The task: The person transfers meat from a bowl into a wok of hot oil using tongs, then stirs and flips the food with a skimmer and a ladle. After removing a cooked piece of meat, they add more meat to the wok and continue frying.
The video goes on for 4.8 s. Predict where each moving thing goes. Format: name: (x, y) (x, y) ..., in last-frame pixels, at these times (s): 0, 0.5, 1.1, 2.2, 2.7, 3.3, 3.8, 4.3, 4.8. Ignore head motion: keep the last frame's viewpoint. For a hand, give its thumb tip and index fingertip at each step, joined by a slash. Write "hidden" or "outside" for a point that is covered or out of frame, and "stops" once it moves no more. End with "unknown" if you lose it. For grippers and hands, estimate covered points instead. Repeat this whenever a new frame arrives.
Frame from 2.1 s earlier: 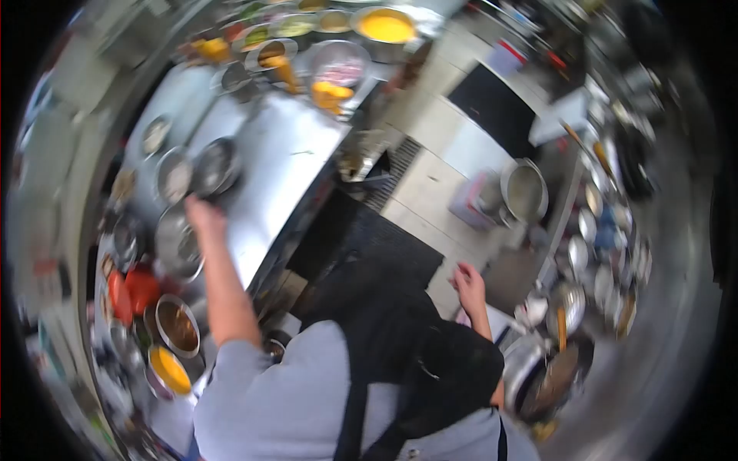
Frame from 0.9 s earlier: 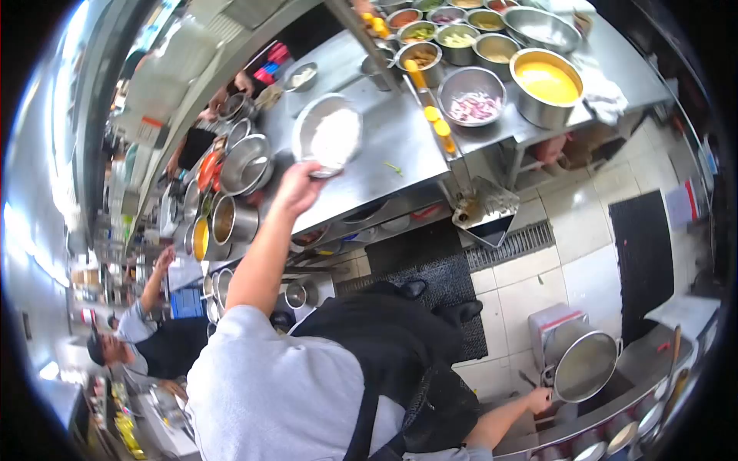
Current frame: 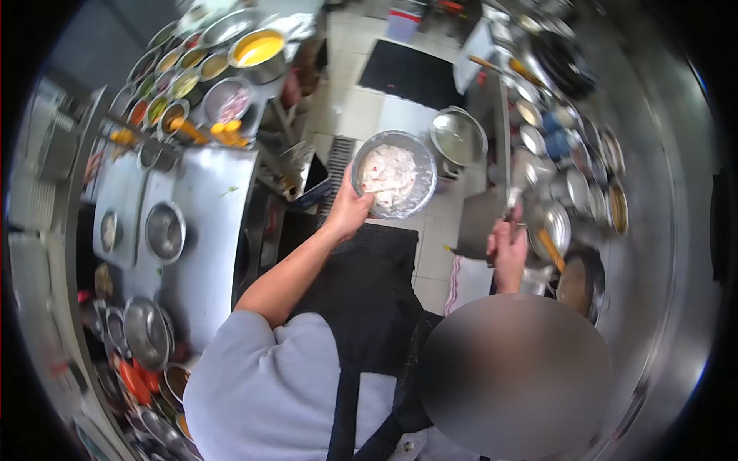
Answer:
steel mixing bowl: (393, 174) (530, 272) (583, 336) (566, 311) (583, 304) (576, 310) (578, 307) (583, 311) (583, 319)
metal tongs: (511, 210) (542, 299) (590, 365) (594, 334) (604, 333) (589, 348) (591, 347) (580, 327) (586, 350)
battered meat pieces: (387, 175) (526, 266) (579, 334) (562, 310) (579, 301) (572, 309) (574, 305) (578, 306) (579, 317)
left hand: (375, 193)/(361, 154) (509, 261)/(527, 231) (574, 329)/(585, 312) (559, 303)/(564, 289) (575, 296)/(582, 281) (567, 306)/(575, 290) (568, 301)/(576, 283) (573, 305)/(582, 287) (577, 313)/(584, 296)
right hand: (497, 223)/(508, 205) (542, 322)/(547, 320) (586, 380)/(590, 379) (590, 345)/(592, 350) (601, 346)/(603, 348) (585, 364)/(586, 368) (583, 357)/(587, 363) (576, 341)/(576, 344) (583, 362)/(584, 363)

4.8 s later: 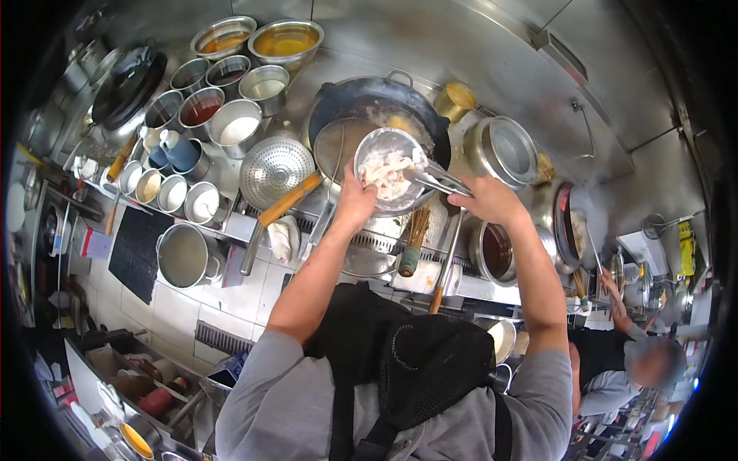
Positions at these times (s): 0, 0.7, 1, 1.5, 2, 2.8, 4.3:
steel mixing bowl: (391, 169) (385, 163) (392, 159) (392, 157) (393, 159) (359, 178) (381, 165)
metal tongs: (438, 180) (452, 144) (447, 135) (444, 130) (456, 102) (419, 80) (447, 86)
battered meat pieces: (386, 174) (384, 172) (391, 163) (391, 164) (389, 164) (356, 186) (378, 174)
left hand: (376, 183)/(360, 157) (369, 177)/(354, 154) (375, 172)/(361, 150) (377, 169)/(363, 149) (380, 167)/(366, 148) (346, 200)/(329, 174) (367, 176)/(356, 158)
right hand: (453, 195)/(459, 181) (473, 156)/(476, 142) (464, 151)/(467, 144) (462, 145)/(465, 145) (473, 119)/(475, 116) (427, 95)/(442, 91) (460, 97)/(465, 93)

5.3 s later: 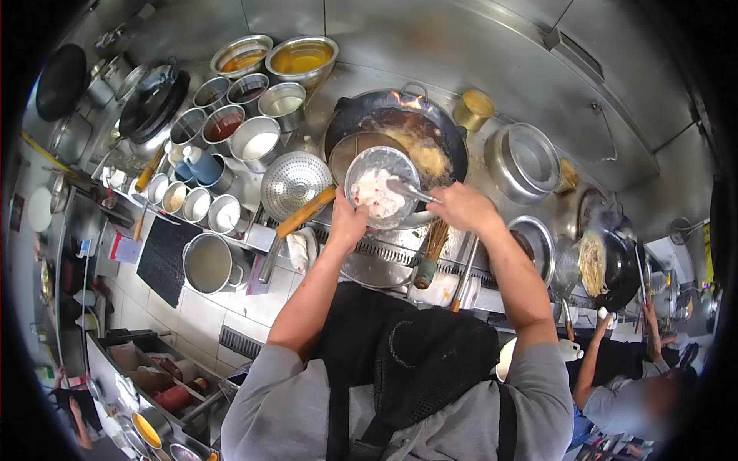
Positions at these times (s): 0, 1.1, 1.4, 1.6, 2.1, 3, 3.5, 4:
steel mixing bowl: (382, 187) (370, 192) (368, 178) (375, 178) (363, 182) (372, 168) (398, 163) (389, 166)
metal tongs: (413, 191) (453, 118) (418, 168) (408, 184) (432, 101) (392, 189) (436, 170) (420, 169)
battered meat pieces: (377, 192) (370, 200) (366, 186) (370, 187) (363, 194) (365, 176) (394, 172) (384, 177)
left hand: (364, 204)/(347, 179) (357, 211)/(341, 187) (357, 197)/(338, 178) (359, 197)/(340, 173) (356, 199)/(336, 179) (356, 187)/(333, 167) (384, 175)/(366, 155) (372, 179)/(352, 154)
right hand: (432, 205)/(435, 198) (460, 127)/(472, 122) (430, 183)/(438, 166) (426, 195)/(426, 186) (447, 109)/(451, 102) (412, 198)/(417, 190) (450, 181)/(453, 166) (442, 179)/(445, 170)

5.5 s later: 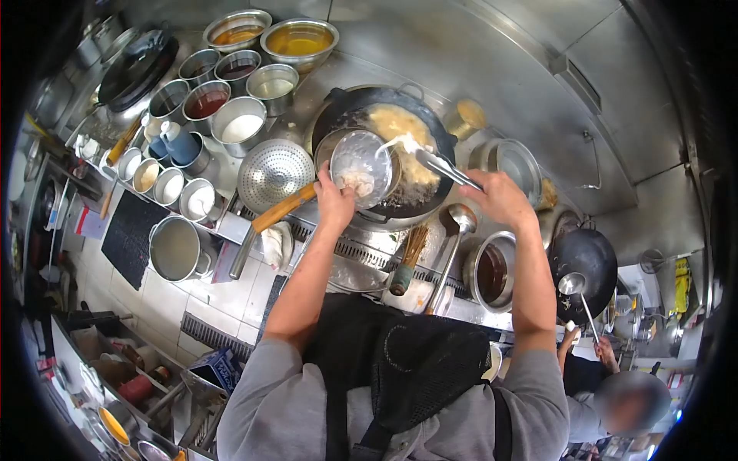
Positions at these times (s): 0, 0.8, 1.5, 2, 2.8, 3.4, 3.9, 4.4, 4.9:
steel mixing bowl: (361, 168) (363, 169) (359, 169) (353, 165) (363, 165) (375, 144) (398, 135) (390, 122) (385, 119)
metal tongs: (446, 169) (424, 185) (450, 143) (444, 127) (412, 172) (450, 154) (421, 159) (450, 150) (462, 146)
battered meat pieces: (356, 182) (359, 178) (356, 182) (351, 177) (362, 178) (371, 160) (394, 151) (421, 161) (421, 161)
left hand: (346, 182)/(322, 158) (347, 185)/(322, 161) (345, 189)/(320, 166) (344, 182)/(315, 161) (343, 181)/(318, 156) (357, 167)/(335, 138) (376, 152)/(360, 119) (377, 135)/(356, 107) (369, 135)/(346, 108)
right hand: (463, 184)/(464, 175) (436, 203)/(441, 183) (468, 158)/(469, 149) (453, 146)/(469, 142) (430, 188)/(430, 179) (460, 170)/(472, 164) (438, 171)/(444, 158) (461, 167)/(469, 162) (470, 167)/(479, 157)

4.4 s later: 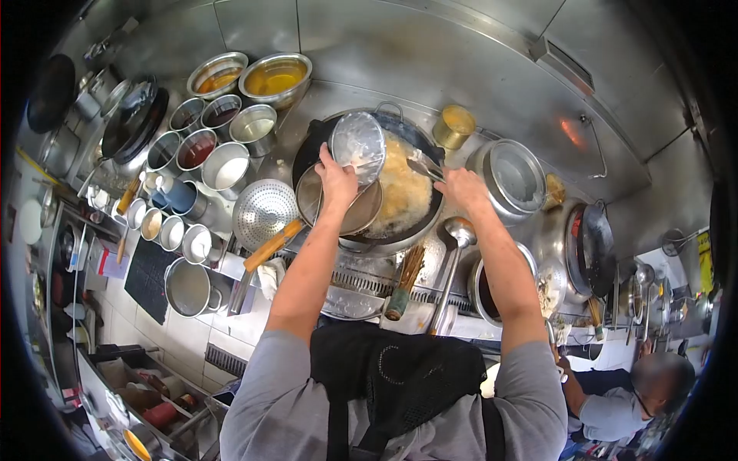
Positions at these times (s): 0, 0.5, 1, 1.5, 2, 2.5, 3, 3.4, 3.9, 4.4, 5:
steel mixing bowl: (357, 150) (351, 149) (374, 154) (363, 152) (354, 154) (369, 147) (338, 153) (319, 178) (309, 193) (283, 208) (214, 366)
metal tongs: (426, 167) (434, 162) (425, 162) (401, 173) (427, 156) (407, 169) (429, 167) (429, 158) (422, 188) (422, 184) (385, 239)
left hand: (346, 165)/(321, 141) (337, 167)/(312, 144) (358, 170)/(333, 141) (349, 169)/(323, 142) (344, 168)/(316, 143) (359, 164)/(331, 136) (332, 173)/(302, 153) (315, 197)/(289, 176) (302, 215)/(281, 191) (291, 224)/(277, 199) (232, 363)/(217, 347)
right hand: (439, 183)/(448, 176) (445, 183)/(456, 169) (437, 181)/(442, 176) (409, 185)/(422, 170) (429, 175)/(445, 162) (410, 184)/(428, 170) (428, 184)/(445, 175) (429, 178)/(447, 172) (446, 190)/(447, 188) (428, 200)/(447, 189) (387, 255)/(390, 254)

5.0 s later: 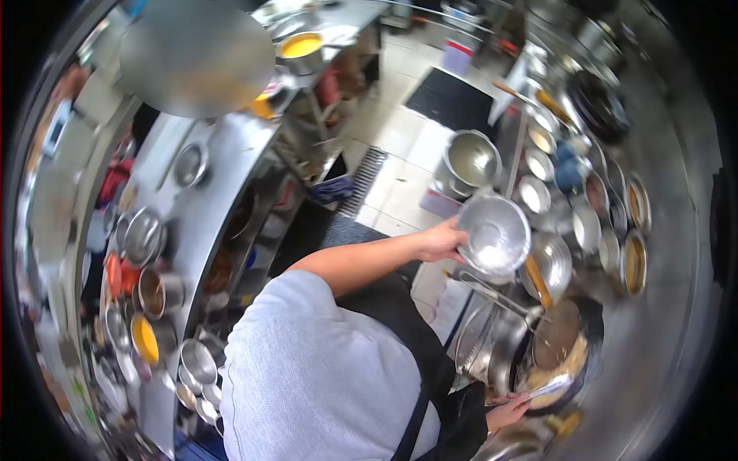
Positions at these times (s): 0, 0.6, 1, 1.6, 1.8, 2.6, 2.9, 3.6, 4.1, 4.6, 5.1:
steel mixing bowl: (494, 234) (238, 151) (209, 131) (209, 131) (209, 131) (209, 131) (209, 131) (209, 131) (209, 131) hidden hidden
metal tongs: (544, 388) (438, 257) (451, 234) (442, 197) (439, 187) stops
long-handled mesh skimmer: (556, 334) (556, 334) (556, 334) (556, 334) (556, 334) (556, 334) (556, 334) (556, 334) (556, 334) (556, 334) (583, 371)
left hand: (470, 239)/(477, 219) (239, 163)/(243, 158) (253, 145)/(256, 151) (391, 129)/(392, 117) (421, 186)/(421, 161) (315, 211)/(344, 204) (276, 223)/(300, 209) (301, 233)/(319, 228) (386, 247)/(415, 246) (476, 284)/(475, 278) (481, 351)/(492, 352)
right hand: (531, 389)/(524, 388) (430, 234)/(424, 238) (452, 193)/(450, 198) (410, 160)/(397, 168) (400, 147)/(378, 153) (302, 213)/(302, 199) (278, 212)/(281, 205) (363, 320)/(361, 305) (420, 347)/(428, 339) (466, 343)/(470, 342) (510, 347)/(514, 355)

